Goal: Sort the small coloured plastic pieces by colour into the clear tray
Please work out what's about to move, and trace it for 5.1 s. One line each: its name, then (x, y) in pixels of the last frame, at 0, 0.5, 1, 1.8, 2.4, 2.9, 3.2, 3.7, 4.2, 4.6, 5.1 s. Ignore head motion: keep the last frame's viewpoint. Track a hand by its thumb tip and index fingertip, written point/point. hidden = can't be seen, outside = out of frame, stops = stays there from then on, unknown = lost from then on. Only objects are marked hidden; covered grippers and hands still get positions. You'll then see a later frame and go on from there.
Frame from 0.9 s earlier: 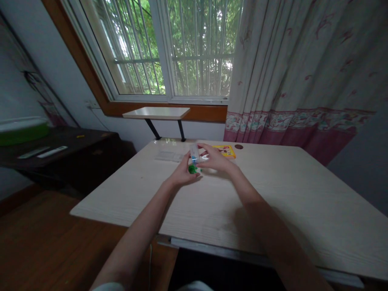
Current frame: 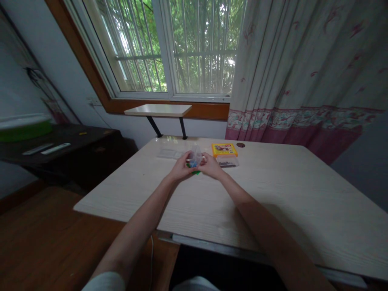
clear plastic box: (195, 158) (198, 159) (197, 155) (192, 154) (174, 147) (148, 163) (157, 163) (159, 162) stops
clear plastic box: (227, 162) (227, 162) (227, 162) (227, 162) (227, 162) (226, 162) (226, 165) (218, 157) (200, 159) stops
dark brown plastic pieces: (226, 164) (226, 164) (226, 164) (226, 164) (226, 164) (225, 165) (224, 167) (214, 159) (199, 165) stops
left hand: (199, 168)/(195, 152) (198, 170)/(195, 152) (190, 164)/(190, 151) (188, 161)/(190, 152) (178, 149)/(177, 148) (147, 161)/(135, 163) (153, 164)/(145, 160) (167, 156)/(163, 149) (201, 170)/(201, 153) stops
right hand: (196, 168)/(196, 157) (200, 168)/(199, 157) (205, 166)/(203, 155) (202, 167)/(201, 153) (209, 161)/(202, 154) (228, 166)/(225, 158) (227, 171)/(225, 162) (219, 165)/(221, 151) (201, 170)/(202, 152) (202, 171)/(199, 157) (203, 171)/(199, 159)

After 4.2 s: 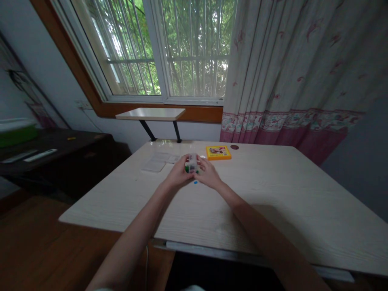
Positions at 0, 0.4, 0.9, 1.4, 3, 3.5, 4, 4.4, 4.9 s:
clear plastic box: (193, 163) (193, 164) (193, 164) (194, 165) (129, 172) (143, 177) stops
yellow LEGO box: (218, 152) (218, 152) (218, 152) (218, 152) (218, 152) (217, 159) (207, 154) (190, 155) (194, 159)
left hand: (194, 174)/(194, 157) (194, 174)/(193, 159) (194, 173)/(193, 159) (193, 176)/(191, 156) (130, 171)/(119, 168) (142, 181)/(134, 175) (174, 173)/(171, 167) (198, 172)/(192, 154) (193, 174)/(189, 153)
right hand: (195, 174)/(195, 156) (196, 175)/(192, 161) (196, 175)/(193, 163) (201, 173)/(198, 159) (223, 161)/(220, 151) (219, 169)/(219, 157) (209, 160)/(206, 152) (195, 169)/(195, 156) (196, 174)/(198, 158)

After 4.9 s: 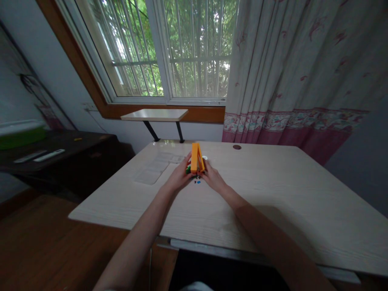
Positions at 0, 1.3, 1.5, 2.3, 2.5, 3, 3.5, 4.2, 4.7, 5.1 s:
yellow LEGO box: (197, 158) (205, 154) (205, 153) (194, 153) (188, 153) (106, 196) (133, 195) (142, 186) stops
left hand: (196, 173)/(193, 153) (184, 167)/(187, 158) (185, 168)/(187, 158) (197, 170)/(191, 159) (187, 166)/(178, 154) (105, 198)/(95, 191) (130, 203)/(124, 198) (142, 193)/(137, 188) stops
right hand: (199, 174)/(201, 158) (222, 164)/(219, 159) (221, 163)/(218, 159) (202, 171)/(197, 161) (196, 177)/(190, 164) (197, 177)/(192, 166) (196, 176)/(192, 168) (180, 165)/(178, 161) (181, 166)/(178, 162) (181, 162)/(176, 160)

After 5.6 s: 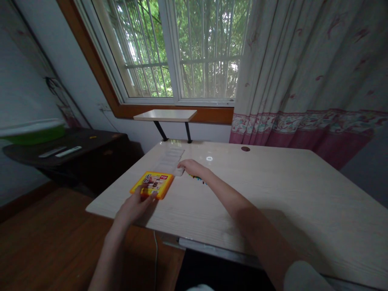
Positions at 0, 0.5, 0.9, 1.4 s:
left hand: (155, 192)/(147, 186) (155, 192)/(147, 186) (154, 193)/(148, 186) (162, 189)/(153, 180)
right hand: (185, 168)/(177, 168) (196, 165)/(193, 165) (195, 164)/(193, 160) (195, 168)/(197, 156)

